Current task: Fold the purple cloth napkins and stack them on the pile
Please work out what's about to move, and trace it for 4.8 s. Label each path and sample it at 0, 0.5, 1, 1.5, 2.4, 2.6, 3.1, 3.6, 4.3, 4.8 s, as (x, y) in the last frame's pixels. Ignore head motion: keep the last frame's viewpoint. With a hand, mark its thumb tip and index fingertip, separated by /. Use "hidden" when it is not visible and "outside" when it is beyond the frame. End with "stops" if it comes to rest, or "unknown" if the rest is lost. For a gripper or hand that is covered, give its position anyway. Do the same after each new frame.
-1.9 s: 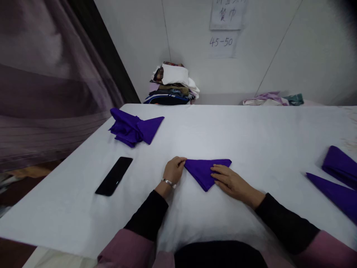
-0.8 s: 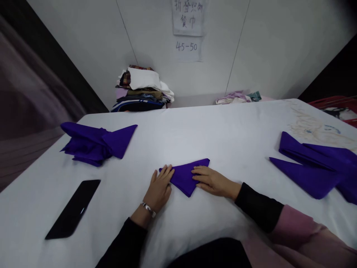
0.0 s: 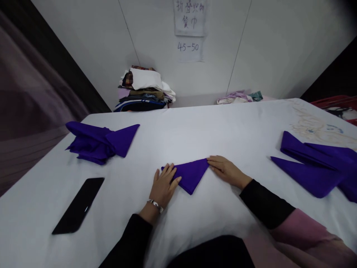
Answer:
left hand: (179, 178)/(177, 168) (179, 179)/(177, 168) (179, 186)/(178, 169) (170, 181)/(177, 168) (174, 175)/(171, 168) (174, 176)/(170, 171) (174, 176)/(171, 177) (173, 174)/(171, 177) (171, 175)/(172, 178) (169, 177)/(170, 179)
right hand: (212, 168)/(205, 163) (215, 162)/(209, 157) (211, 172)/(198, 166) (207, 168)/(197, 163) (206, 172)/(201, 168) (208, 173)/(204, 170) (185, 159)/(179, 154) (185, 160)/(185, 163) (177, 187)/(169, 171) (177, 195)/(168, 174)

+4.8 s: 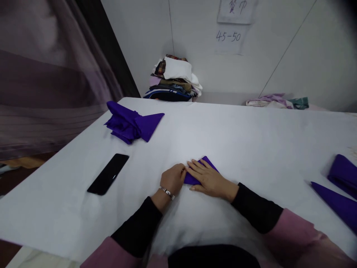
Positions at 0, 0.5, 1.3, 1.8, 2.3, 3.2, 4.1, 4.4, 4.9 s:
left hand: (185, 170)/(185, 173) (175, 174)/(175, 171) (173, 184)/(178, 174) (174, 180)/(180, 178) (173, 177)/(179, 170) (204, 194)/(192, 169) (217, 185)/(207, 163) (217, 184)/(207, 162) (219, 190)/(208, 162)

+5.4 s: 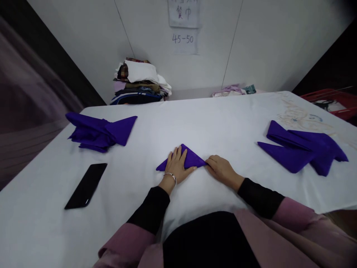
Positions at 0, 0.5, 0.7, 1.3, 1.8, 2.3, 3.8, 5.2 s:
right hand: (207, 166)/(205, 164) (205, 165)/(204, 164) (202, 165)/(202, 162) (199, 163)/(195, 158) (200, 163)/(194, 162) (205, 168)/(199, 167) (185, 178)/(181, 160) (184, 173)/(182, 155)

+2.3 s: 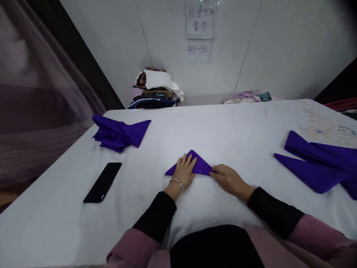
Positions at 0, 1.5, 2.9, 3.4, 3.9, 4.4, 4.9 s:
purple cloth napkin: (194, 165) (190, 164) (193, 158) (192, 158) (190, 158) (190, 163) (190, 165)
left hand: (192, 173)/(196, 158) (176, 174)/(179, 166) unknown
right hand: (215, 176)/(209, 175) (194, 184)/(191, 166) (194, 180)/(192, 160) (194, 180)/(192, 161) (194, 181)/(191, 162) (194, 183)/(189, 168) (194, 183)/(189, 169)

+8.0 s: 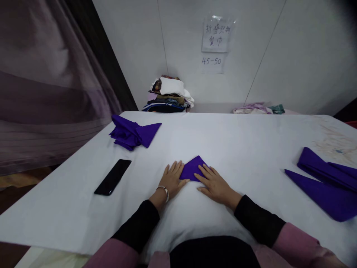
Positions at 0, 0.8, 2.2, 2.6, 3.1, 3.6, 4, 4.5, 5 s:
purple cloth napkin: (196, 170) (195, 170) (194, 171) (195, 171) (198, 171) (199, 170) (200, 172) (201, 158) (198, 162)
left hand: (188, 179)/(185, 164) (170, 176)/(176, 173) unknown

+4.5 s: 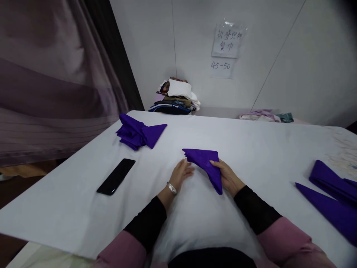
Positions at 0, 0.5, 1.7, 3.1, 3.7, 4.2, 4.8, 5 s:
purple cloth napkin: (207, 163) (204, 168) (209, 177) (219, 159) stops
left hand: (187, 158)/(189, 158) (189, 152)/(194, 153) (199, 152)/(201, 153) (207, 165)/(203, 161) (202, 163)/(200, 155) (202, 164)/(201, 160) (202, 165)/(203, 160) (201, 165)/(203, 164)
right hand: (209, 163)/(209, 159) (207, 166)/(206, 160) (215, 169)/(208, 158) (230, 147)/(229, 150) stops

